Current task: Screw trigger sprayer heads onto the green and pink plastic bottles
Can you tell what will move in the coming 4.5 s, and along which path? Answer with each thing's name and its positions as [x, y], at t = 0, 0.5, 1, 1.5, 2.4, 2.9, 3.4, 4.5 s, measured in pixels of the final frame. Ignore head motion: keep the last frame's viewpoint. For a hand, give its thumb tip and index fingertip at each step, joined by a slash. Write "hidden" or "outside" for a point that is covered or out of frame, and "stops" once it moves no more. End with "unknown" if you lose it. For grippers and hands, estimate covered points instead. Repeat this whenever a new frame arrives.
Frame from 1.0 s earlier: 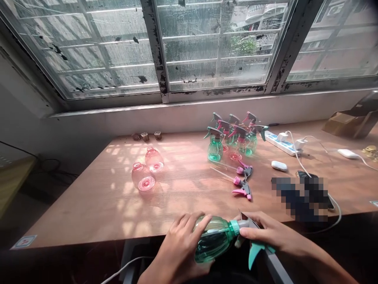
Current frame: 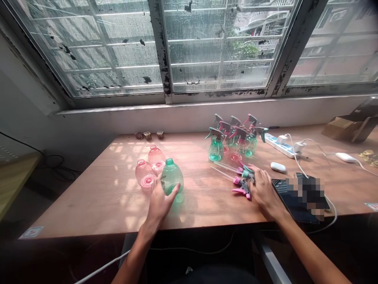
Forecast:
green plastic bottle: [182, 184] [166, 158] stops
green plastic bottle: [216, 150] [215, 152] [215, 186] [188, 264] [163, 176] stops
pink plastic bottle: [234, 151] [234, 151] [234, 151] [234, 151] [236, 151] [213, 237] [177, 259] [143, 195]
teal and grey sprayer head: [216, 133] [214, 132] [239, 175] [285, 238] [268, 196] stops
pink and grey sprayer head: [238, 133] [238, 133] [238, 133] [238, 133] [238, 134] [222, 228] [285, 228] [224, 193]
right hand: [249, 181]/[240, 163] [209, 132]/[211, 128] [228, 172]/[225, 168] [269, 203]/[260, 192] [234, 135]/[236, 136] [225, 221]/[221, 221] [281, 232]/[266, 225] [256, 131]/[263, 139]

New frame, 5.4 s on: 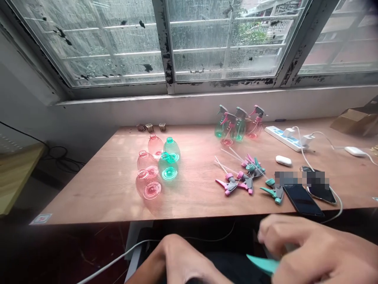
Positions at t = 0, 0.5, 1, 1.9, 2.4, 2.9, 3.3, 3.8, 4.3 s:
green plastic bottle: [224, 192] [198, 231] [196, 163] [191, 162] stops
pink plastic bottle: [227, 136] [227, 136] [227, 136] [227, 136] [227, 136] [227, 136] [226, 132] [261, 241] hidden
teal and grey sprayer head: [257, 153] [249, 168] [235, 166] [231, 167] [231, 167] hidden hidden hidden hidden
pink and grey sprayer head: [229, 118] [229, 118] [229, 118] [229, 118] [229, 118] [227, 115] [233, 116] [312, 247] [304, 189]

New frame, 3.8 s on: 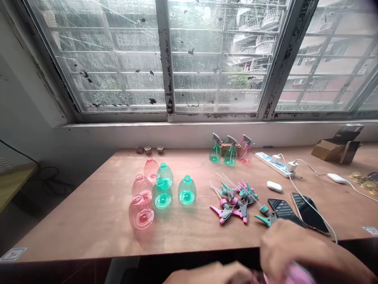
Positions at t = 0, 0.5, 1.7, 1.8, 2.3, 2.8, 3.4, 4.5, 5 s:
pink plastic bottle: [258, 278] hidden [174, 204] stops
green plastic bottle: [230, 156] [230, 156] [229, 157] [223, 160] [172, 183] [88, 220] [122, 206] stops
pink plastic bottle: [245, 155] [245, 155] [245, 155] [245, 155] [245, 155] [245, 155] [243, 155] [218, 229] [199, 272]
pink and grey sprayer head: [292, 274] [289, 218] [223, 193] [223, 193] [223, 193] [223, 193] hidden hidden hidden
teal and grey sprayer head: [232, 140] [232, 140] [238, 146] [249, 161] [244, 178] [239, 193] hidden hidden hidden
pink and grey sprayer head: [246, 140] [246, 140] [246, 140] [246, 140] [246, 140] [246, 140] [245, 140] [240, 204] [257, 261]
right hand: outside [286, 218]/[277, 226] [232, 146]/[236, 150] [238, 161]/[246, 168] unknown

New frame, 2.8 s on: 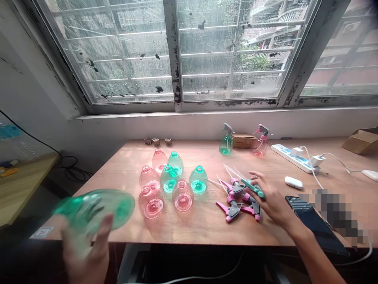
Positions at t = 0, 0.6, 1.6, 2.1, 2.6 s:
green plastic bottle: [97, 211] [129, 199] stops
pink plastic bottle: [260, 147] [256, 146] [229, 227] [212, 275] [202, 166]
pink and grey sprayer head: [263, 130] [261, 129] [260, 207] [280, 272] [259, 191]
left hand: [118, 205]/[90, 198] [137, 198]/[105, 191] [244, 251]/[243, 213] [216, 249]/[210, 210] [193, 160]/[184, 151]
right hand: [245, 192]/[247, 190] [250, 138]/[253, 132] [257, 218]/[259, 227] outside/[289, 271] [258, 189]/[251, 187]

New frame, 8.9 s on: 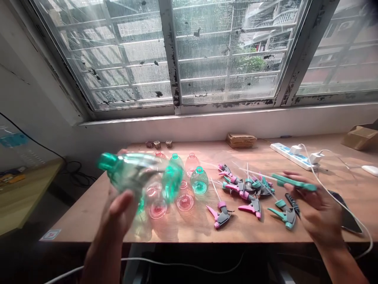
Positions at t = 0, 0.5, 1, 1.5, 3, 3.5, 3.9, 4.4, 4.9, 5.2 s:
pink and grey sprayer head: [220, 215] [220, 215] [220, 215] [226, 208] [238, 182] [240, 187] [241, 192] stops
teal and grey sprayer head: [295, 185] [236, 185] hidden hidden hidden hidden hidden hidden hidden hidden
right hand: [287, 188]/[288, 179] [245, 190]/[236, 181] [256, 206]/[258, 184] [244, 200]/[246, 182] [231, 136]/[233, 133] [230, 176]/[227, 168] [224, 218]/[220, 202] stops

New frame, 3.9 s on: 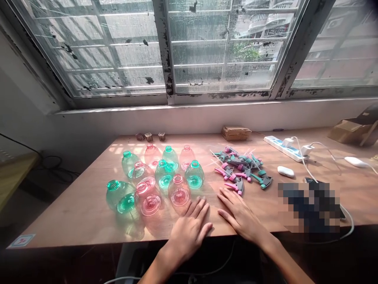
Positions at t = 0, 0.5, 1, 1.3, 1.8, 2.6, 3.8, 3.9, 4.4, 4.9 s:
green plastic bottle: [194, 175] [194, 175] [194, 175] [194, 175] [194, 175] [213, 175] [209, 217] [202, 217] stops
teal and grey sprayer head: [263, 181] [263, 181] [263, 181] [263, 181] [263, 181] [261, 177] [289, 201] [292, 200] [275, 195] [281, 194]
left hand: [211, 223]/[212, 205] [210, 223]/[211, 206] [210, 223]/[210, 205] [210, 223]/[209, 205] [208, 223]/[210, 206] [222, 185]/[222, 162] [209, 239]/[200, 200] [202, 236]/[196, 202] [199, 228]/[194, 198] [201, 232]/[196, 200]
right hand: [220, 211]/[215, 195] [220, 211]/[215, 197] [221, 211]/[216, 197] [221, 211]/[216, 197] [221, 212]/[216, 198] [258, 178]/[262, 171] [288, 199]/[283, 187] [287, 195]/[282, 185] [274, 187]/[271, 182] [281, 185]/[277, 180]

